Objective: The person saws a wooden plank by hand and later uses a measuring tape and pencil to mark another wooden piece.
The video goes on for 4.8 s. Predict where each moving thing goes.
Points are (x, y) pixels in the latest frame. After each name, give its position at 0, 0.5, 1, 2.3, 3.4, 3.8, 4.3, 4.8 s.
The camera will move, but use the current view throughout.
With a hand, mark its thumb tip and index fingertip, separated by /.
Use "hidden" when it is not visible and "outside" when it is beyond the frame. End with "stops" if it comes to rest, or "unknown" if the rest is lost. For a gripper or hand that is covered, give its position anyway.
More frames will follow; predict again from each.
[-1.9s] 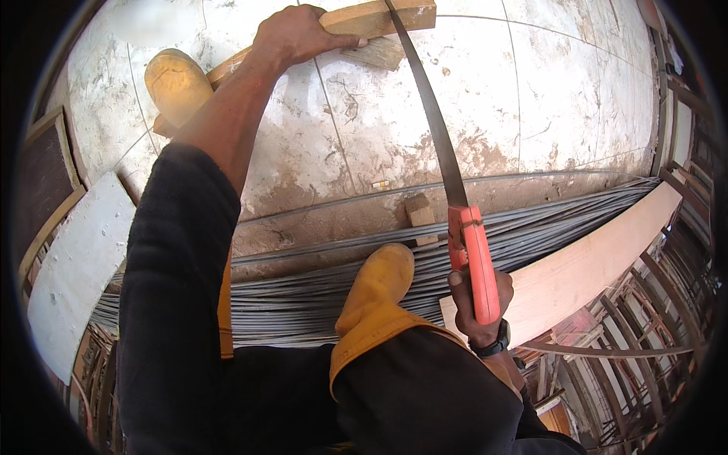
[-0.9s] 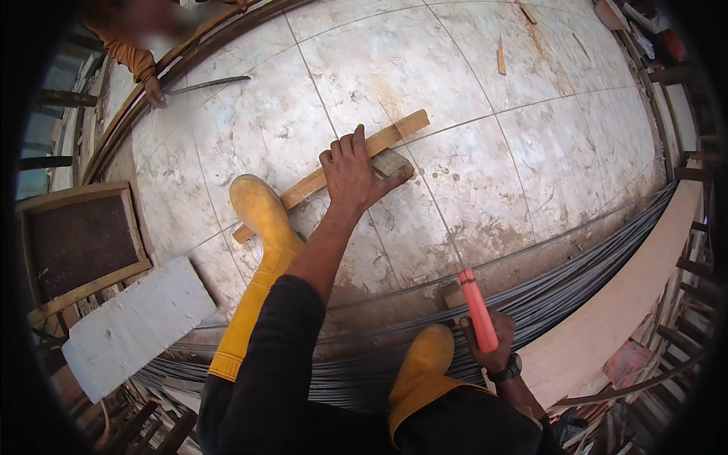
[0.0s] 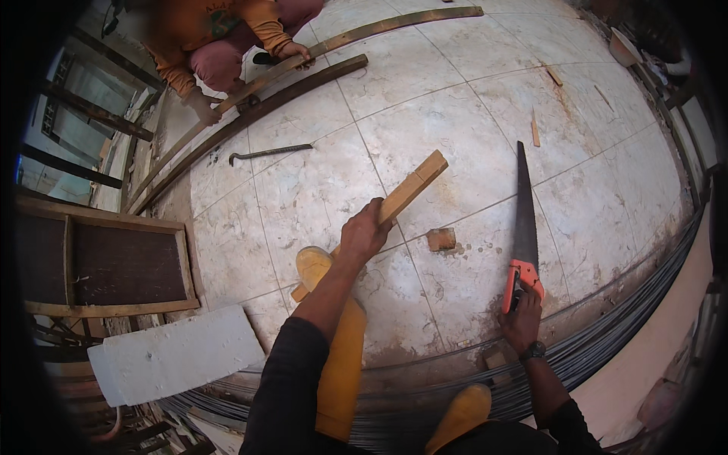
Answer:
hand saw with orange handle: (526, 231) (525, 230) (525, 230) (525, 230) (528, 229) (474, 252) stops
short light-brown wooden plank: (375, 220) (386, 216) (387, 220) (379, 194) (375, 214) stops
small wooden block: (441, 239) (441, 219) (427, 209) (413, 208) (419, 221) stops
right hand: (506, 309)/(521, 286) (430, 232)/(450, 208) (423, 223)/(438, 205) (411, 221)/(427, 202) (536, 324)/(533, 300) (476, 324)/(494, 314) (478, 320)/(495, 313) (485, 323)/(500, 317)

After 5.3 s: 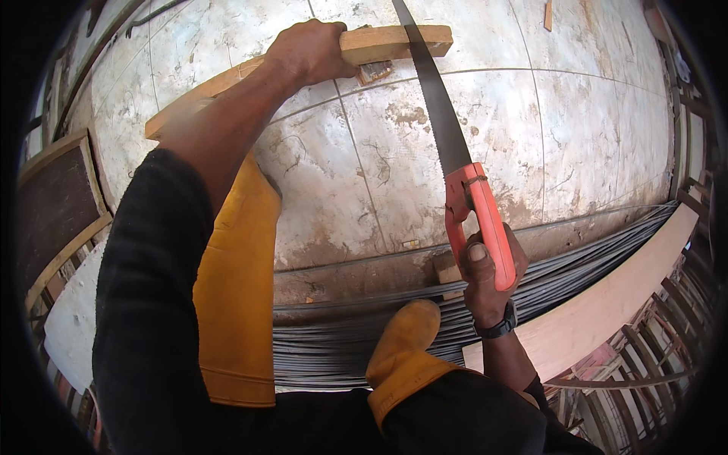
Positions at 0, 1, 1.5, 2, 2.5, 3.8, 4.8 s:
hand saw with orange handle: (449, 136) (441, 127) (460, 180) (446, 134) (461, 152) (524, 162) (524, 162)
short light-brown wooden plank: (299, 57) (297, 64) (307, 63) (299, 73) (309, 75) outside hidden
left hand: (350, 69)/(337, 38) (346, 76)/(329, 45) (355, 76)/(337, 51) (354, 80)/(338, 52) (362, 82)/(339, 57) (253, 14)/outside unknown
right hand: (465, 250)/(473, 244) (462, 241)/(472, 237) (468, 287)/(478, 278) (467, 251)/(472, 230) (467, 280)/(472, 273) (478, 235)/(507, 220) outside

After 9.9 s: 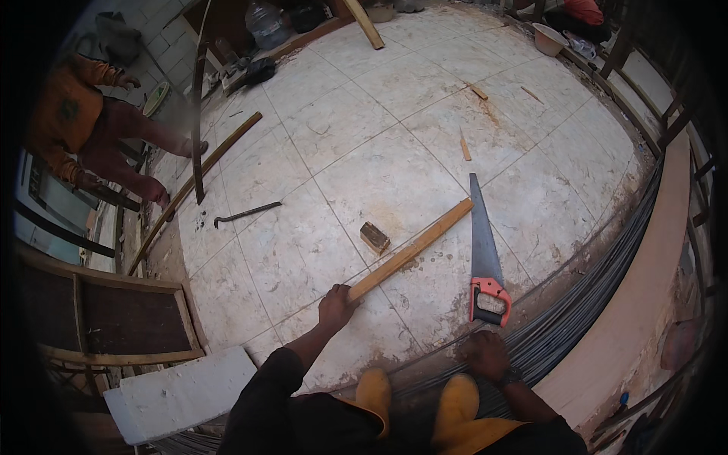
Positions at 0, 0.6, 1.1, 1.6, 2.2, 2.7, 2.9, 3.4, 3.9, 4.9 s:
hand saw with orange handle: (485, 256) (489, 256) (488, 257) (489, 256) (493, 246) (490, 244) (487, 230) (490, 251) (480, 284) (480, 284)
short light-brown wooden plank: (408, 251) (387, 258) (385, 260) (363, 267) (347, 310) (299, 348) stops
left hand: (359, 300)/(346, 293) (356, 304)/(343, 294) (347, 306)/(342, 295) (345, 305)/(340, 291) (367, 316)/(346, 300) (307, 244)/(294, 239) (280, 162)/(264, 153) (323, 271)/(308, 260) (333, 242)/(321, 232) unknown
right hand: (468, 357)/(473, 336) (483, 324)/(487, 308) (486, 326)/(488, 307) (486, 321)/(489, 302) (488, 304)/(490, 289) (484, 298)/(485, 284) (490, 306)/(491, 291) (486, 321)/(493, 299) unknown

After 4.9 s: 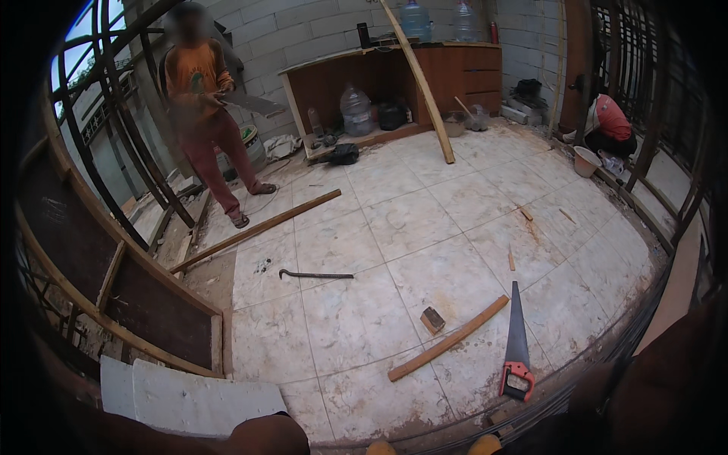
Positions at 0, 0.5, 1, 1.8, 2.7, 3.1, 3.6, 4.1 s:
right hand: (444, 418)/(468, 354) (461, 430)/(506, 378) (599, 313)/(688, 206) (510, 327)/(515, 320) (499, 332)/(504, 325) (498, 335)/(503, 329) (500, 338)/(505, 333) (509, 343)/(512, 336)

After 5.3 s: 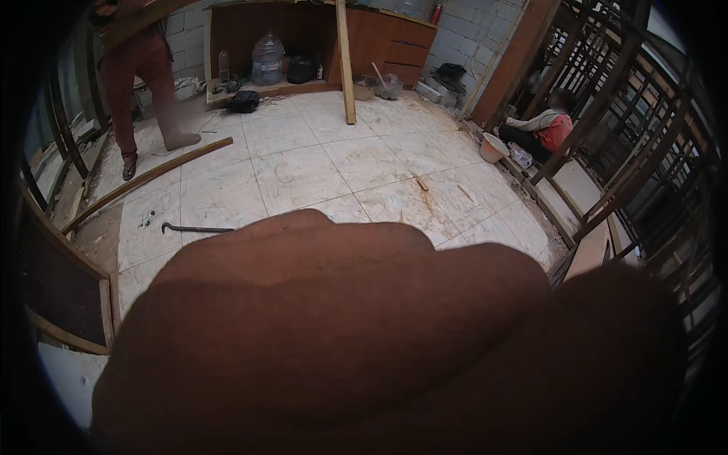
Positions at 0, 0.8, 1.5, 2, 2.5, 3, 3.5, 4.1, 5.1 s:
short light-brown wooden plank: (348, 302) (348, 302) (348, 302) (348, 302) (348, 302) (356, 295) (351, 246) (332, 306) (342, 303)
left hand: outside/(436, 391) outside/(336, 271) (380, 335)/(390, 304) (271, 298)/(266, 279) (279, 344)/(270, 333) (280, 338)/(272, 326) (315, 235)/(303, 216) (323, 224)/(303, 213) (315, 373)/(303, 362)
right hand: (405, 309)/(407, 302) (395, 307)/(399, 301) (373, 297)/(374, 294) (366, 293)/(367, 286) (387, 288)/(387, 282) (425, 331)/(429, 324) (375, 338)/(375, 331) (333, 358)/(334, 336) (353, 348)/(363, 337)

